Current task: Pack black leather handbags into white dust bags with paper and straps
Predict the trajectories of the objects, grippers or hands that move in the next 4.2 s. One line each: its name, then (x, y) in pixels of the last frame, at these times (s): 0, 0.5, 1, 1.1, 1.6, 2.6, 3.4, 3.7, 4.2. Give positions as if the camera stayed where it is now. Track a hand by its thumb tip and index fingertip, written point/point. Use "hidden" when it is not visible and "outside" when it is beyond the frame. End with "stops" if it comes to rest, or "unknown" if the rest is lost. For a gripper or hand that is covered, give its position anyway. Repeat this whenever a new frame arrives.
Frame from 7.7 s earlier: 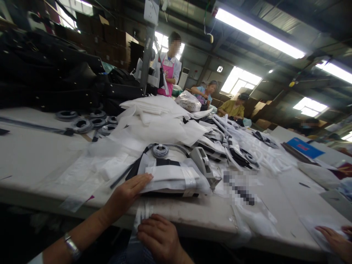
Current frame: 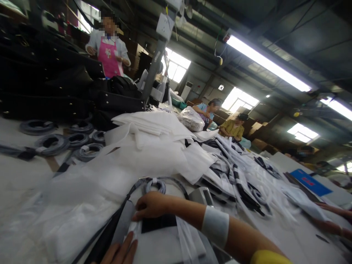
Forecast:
black handbag wrapped in white padding: (154, 238) (157, 248) (158, 260) outside outside (165, 239) (159, 232) (159, 233) (161, 234)
translucent white paper strip: (132, 235) (128, 251) (130, 258) outside hidden hidden hidden hidden hidden
right hand: (133, 223)/(137, 212) (200, 237)/(200, 219) outside/(209, 241) outside/(221, 253) outside (193, 257)/(191, 224) outside/(192, 241) outside/(190, 244) outside/(190, 258)

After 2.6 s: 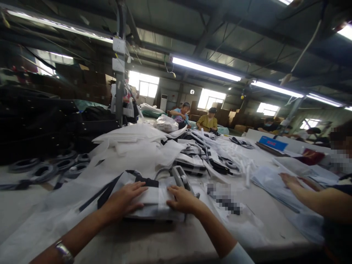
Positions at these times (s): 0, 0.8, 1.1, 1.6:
left hand: (143, 205)/(149, 189) (146, 219)/(155, 201) (146, 219)/(154, 197) (116, 212)/(122, 188)
right hand: (167, 204)/(166, 188) (166, 220)/(167, 196) (167, 216)/(166, 199) (163, 220)/(161, 200)

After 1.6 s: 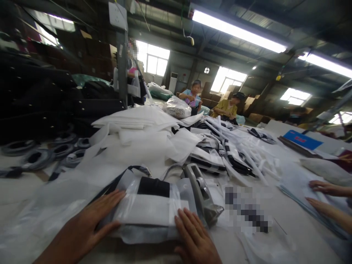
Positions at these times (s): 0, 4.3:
left hand: (117, 222)/(124, 194) (172, 104)/(171, 104)
right hand: (177, 244)/(176, 218) (174, 123)/(175, 124)

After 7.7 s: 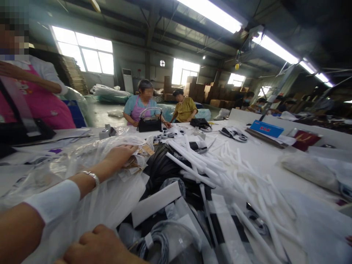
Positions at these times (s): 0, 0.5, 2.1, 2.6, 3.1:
clear plastic bag of tags: (88, 180) (89, 189) (60, 180) stops
bunch of brown and white tags: (137, 155) (94, 135) hidden hidden hidden
left hand: (136, 155)/(140, 148) (92, 145)/(95, 145) unknown
right hand: outside (83, 254)/(78, 241) unknown

